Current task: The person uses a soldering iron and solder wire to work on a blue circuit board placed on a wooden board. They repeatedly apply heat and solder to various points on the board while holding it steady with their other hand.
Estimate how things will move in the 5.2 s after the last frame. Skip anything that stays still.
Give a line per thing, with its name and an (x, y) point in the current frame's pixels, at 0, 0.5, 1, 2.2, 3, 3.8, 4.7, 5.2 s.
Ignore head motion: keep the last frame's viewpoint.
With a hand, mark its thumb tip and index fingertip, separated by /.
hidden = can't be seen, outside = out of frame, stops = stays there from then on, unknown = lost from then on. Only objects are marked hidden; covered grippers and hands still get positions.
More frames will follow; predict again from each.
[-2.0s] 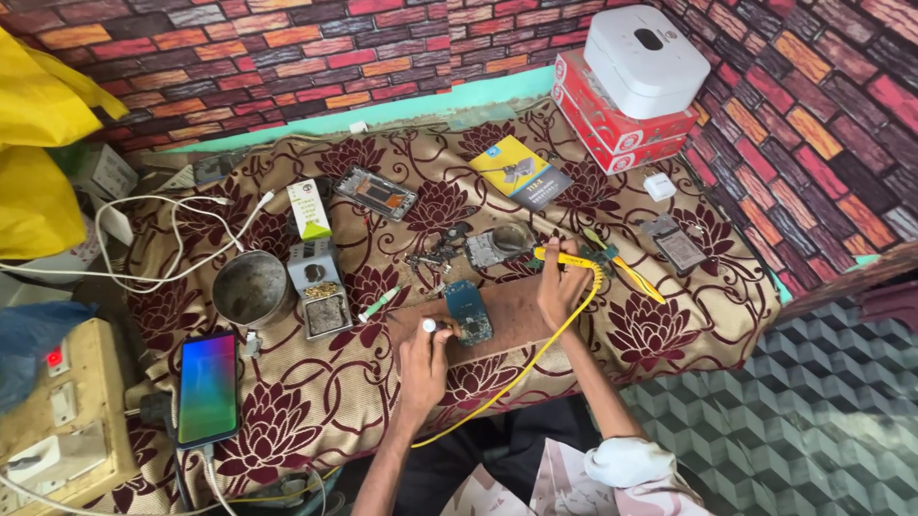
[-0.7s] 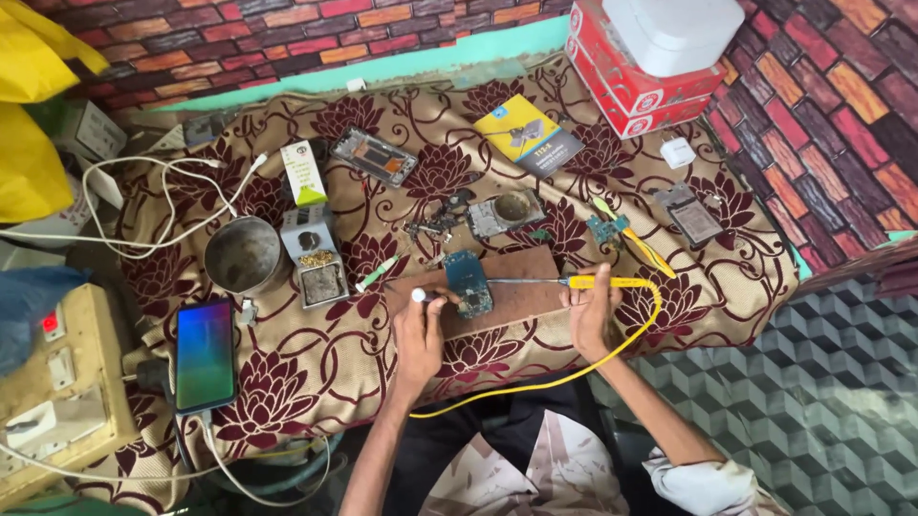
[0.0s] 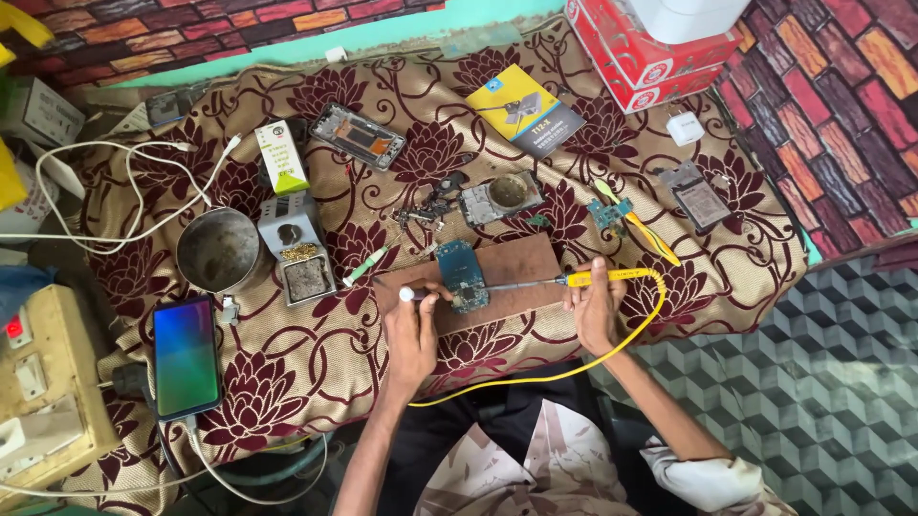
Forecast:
yellow soldering iron: (575, 280) (579, 317) (581, 296) (585, 138) (585, 116) (625, 143) (594, 231) (596, 250)
purple screwdriver with white cap: (417, 294) (422, 332) (447, 314) (460, 217) (453, 202) (450, 181) (433, 240) (431, 260)
left hand: (428, 293)/(435, 285) (434, 331)/(440, 322) (460, 315)/(461, 307) (467, 218)/(472, 214) (461, 201)/(468, 200) (458, 180)/(445, 150) (441, 241)/(423, 209) (441, 261)/(419, 231)
right hand: (604, 258)/(580, 271) (599, 300)/(583, 310) (594, 276)/(598, 299) (595, 125)/(584, 140) (594, 100)/(586, 111) (657, 112)/(640, 132) (627, 205)/(607, 220) (629, 224)/(612, 237)

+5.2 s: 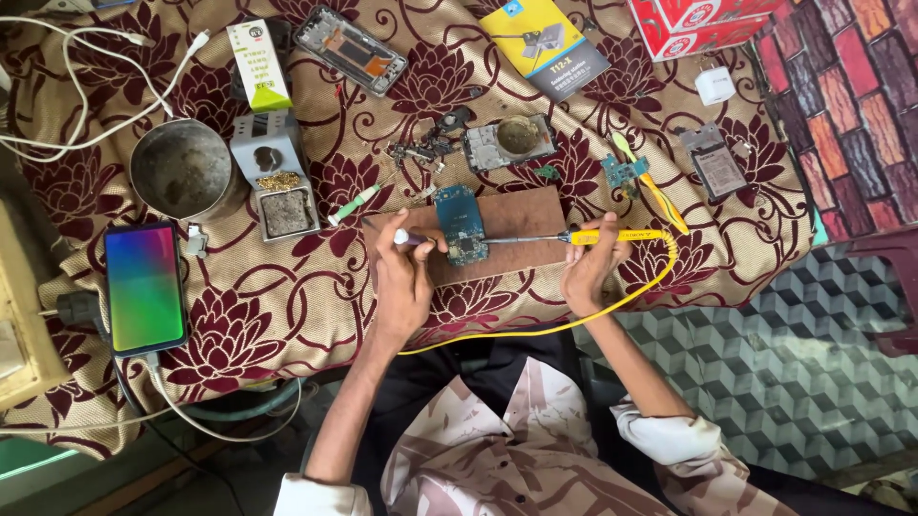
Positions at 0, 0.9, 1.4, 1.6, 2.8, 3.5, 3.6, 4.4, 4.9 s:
yellow soldering iron: (578, 238) (560, 306) (582, 277) (577, 257) (580, 153) (593, 186) (592, 197) (581, 225) (585, 231)
purple screwdriver with white cap: (413, 239) (416, 239) (423, 225) (427, 219) (431, 210) (429, 213) (429, 214) (423, 223) (423, 227)
left hand: (423, 241)/(403, 208) (427, 243)/(405, 207) (435, 228)/(414, 191) (430, 227)/(419, 187) (437, 215)/(423, 179) (437, 217)/(422, 182) (436, 217)/(421, 184) (429, 226)/(415, 192) (431, 230)/(414, 197)
right hand: (615, 217)/(595, 227) (563, 309)/(570, 307) (601, 292)/(598, 271) (591, 257)/(589, 251) (593, 140)/(588, 161) (623, 184)/(604, 183) (632, 180)/(605, 189) (614, 204)/(588, 219) (615, 211)/(596, 224)

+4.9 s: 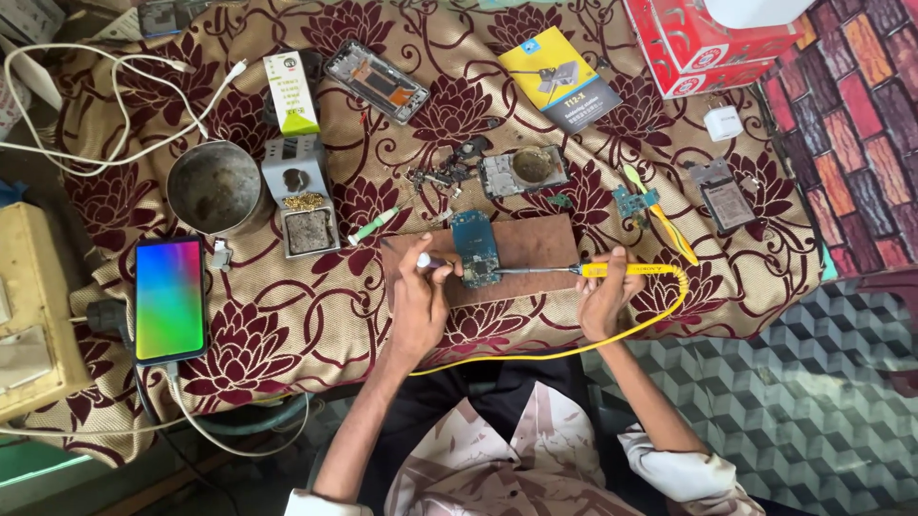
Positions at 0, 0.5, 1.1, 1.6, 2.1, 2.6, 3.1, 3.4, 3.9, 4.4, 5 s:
yellow soldering iron: (590, 269) (584, 274) (560, 272) (557, 264) (546, 263) (533, 267) (543, 265) (540, 256) (552, 271) (560, 283) (548, 302)
purple screwdriver with white cap: (433, 262) (434, 263) (435, 259) (438, 258) (434, 257) (434, 256) (432, 257) (430, 256) (430, 255) (415, 244) (433, 154)
blue circuit board: (475, 248) (475, 248) (475, 248) (475, 248) (475, 248) (475, 248) (475, 248) (475, 248) (475, 248) (475, 248) (458, 236)
left hand: (441, 265)/(426, 234) (440, 266)/(426, 232) (443, 264)/(427, 230) (442, 264)/(429, 229) (439, 261)/(426, 228) (439, 260)/(427, 228) (437, 260)/(423, 228) (434, 260)/(423, 226) (433, 260)/(422, 226) (416, 245)/(407, 217) (421, 168)/(432, 144)
right hand: (619, 251)/(601, 263) (610, 256)/(600, 275) (567, 255)/(573, 275) (559, 245)/(571, 269) (547, 245)/(561, 271) (532, 250)/(552, 276) (543, 251)/(556, 274) (542, 244)/(554, 255) (556, 260)/(569, 276) (574, 268)/(579, 289) (563, 293)/(564, 308)

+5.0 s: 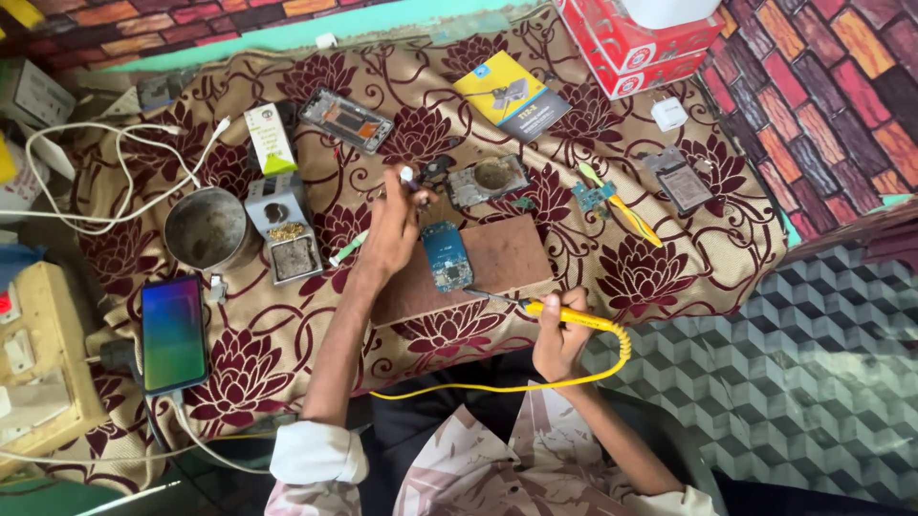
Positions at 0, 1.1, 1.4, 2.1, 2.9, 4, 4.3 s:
yellow soldering iron: (536, 308) (540, 288) (534, 291) (540, 296) (541, 303) (547, 293) (547, 297)
purple screwdriver with white cap: (412, 182) (339, 263) (358, 272) (356, 270) (362, 265) (376, 271) (371, 269)
blue circuit board: (448, 257) (423, 277) (424, 278) (432, 281) stops
left hand: (402, 197)/(410, 174) (343, 264)/(348, 256) (358, 272)/(363, 268) (359, 273)/(367, 265) (368, 264)/(373, 260) (376, 272)/(383, 263) (374, 268)/(382, 260)
right hand: (549, 298)/(553, 313) (556, 277)/(560, 293) (549, 277)/(554, 295) (555, 285)/(560, 301) (561, 289)/(562, 306) (570, 281)/(570, 298) (565, 280)/(570, 299)

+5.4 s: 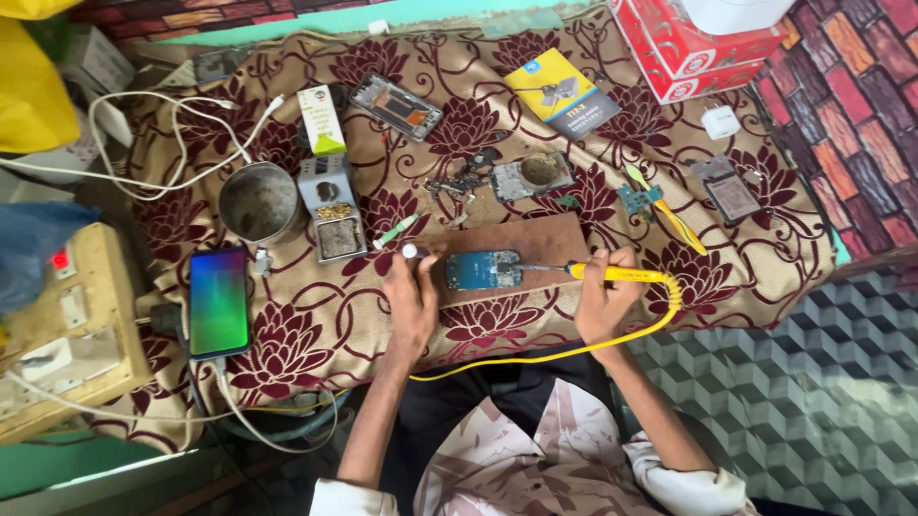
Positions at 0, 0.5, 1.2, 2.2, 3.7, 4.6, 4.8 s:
yellow soldering iron: (579, 271) (588, 270) (602, 268) (575, 188) (608, 271) stops
right hand: (596, 252)/(602, 275) (604, 252)/(610, 274) (626, 257)/(622, 270) (580, 188)/(582, 198) (633, 265)/(615, 266) (638, 264)/(623, 273) (635, 264)/(621, 274)

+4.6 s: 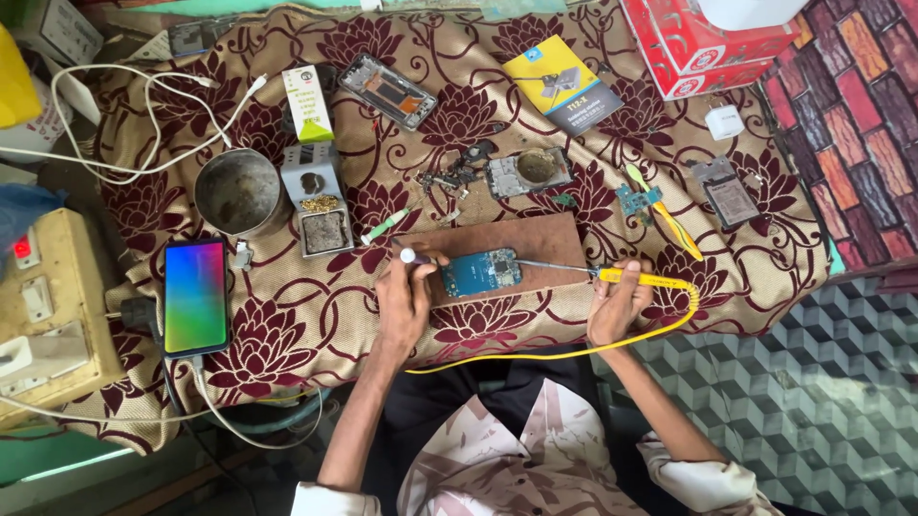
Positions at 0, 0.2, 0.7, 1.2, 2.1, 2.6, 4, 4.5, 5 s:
yellow soldering iron: (608, 274) (606, 274) (602, 273) (570, 253) (620, 255) (607, 257) (601, 261) stops
right hand: (635, 265)/(619, 273) (632, 265)/(618, 274) (625, 261)/(616, 269) (577, 237)/(587, 257) (657, 241)/(635, 249) (642, 243)/(619, 249) (629, 246)/(612, 257) stops

